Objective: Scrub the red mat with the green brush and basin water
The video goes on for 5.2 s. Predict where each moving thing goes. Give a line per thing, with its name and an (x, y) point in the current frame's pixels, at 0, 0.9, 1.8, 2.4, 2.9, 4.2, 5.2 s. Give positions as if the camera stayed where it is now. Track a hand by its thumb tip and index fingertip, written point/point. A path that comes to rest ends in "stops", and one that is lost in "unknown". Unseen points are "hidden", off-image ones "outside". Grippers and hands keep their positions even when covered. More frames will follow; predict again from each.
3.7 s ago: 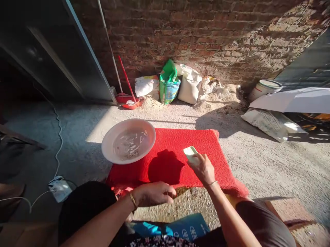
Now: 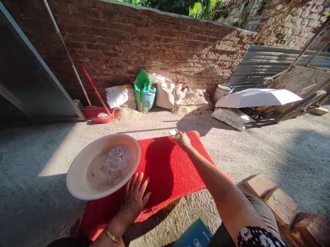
pale green scrub brush: (174, 133) (168, 153) (181, 154) (151, 147) (189, 138) (150, 152) (172, 156)
right hand: (174, 139)/(176, 136) (169, 159)/(170, 152) (181, 163)/(182, 157) (150, 154)/(153, 148) (186, 142)/(190, 140) (148, 159)/(151, 153) (172, 165)/(174, 158)

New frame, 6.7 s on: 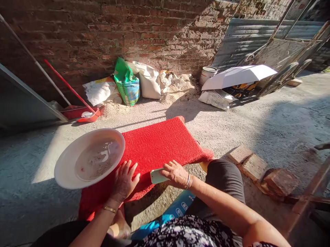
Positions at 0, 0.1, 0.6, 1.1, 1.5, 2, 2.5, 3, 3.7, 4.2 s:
pale green scrub brush: (159, 176) (170, 172) (172, 162) (182, 152) (137, 177) (185, 150) (137, 170) (192, 146) (172, 145) hidden
left hand: (135, 172)/(136, 164) (136, 173)/(136, 164) (135, 173)/(136, 166) (126, 179)/(131, 176) (118, 186)/(122, 179) (127, 184)/(133, 178) (142, 200)/(143, 199) (140, 194)/(142, 193) (135, 188)/(135, 172) (139, 182)/(140, 168)
right hand: (164, 182)/(160, 174) (176, 175)/(170, 169) (175, 171)/(174, 164) (184, 159)/(184, 153) (136, 190)/(138, 177) (185, 158)/(188, 153) (138, 179)/(141, 171) (186, 150)/(192, 148) (170, 152)/(173, 148) unknown

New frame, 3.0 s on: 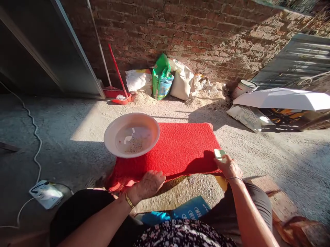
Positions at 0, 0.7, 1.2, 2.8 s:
pale green scrub brush: (220, 156) (198, 148) hidden (193, 190)
left hand: (160, 181)/(162, 181) (155, 174)/(158, 160) (160, 171)/(163, 158) (160, 171)/(164, 158)
right hand: (213, 157)/(218, 158) (196, 154)/(199, 151) unknown

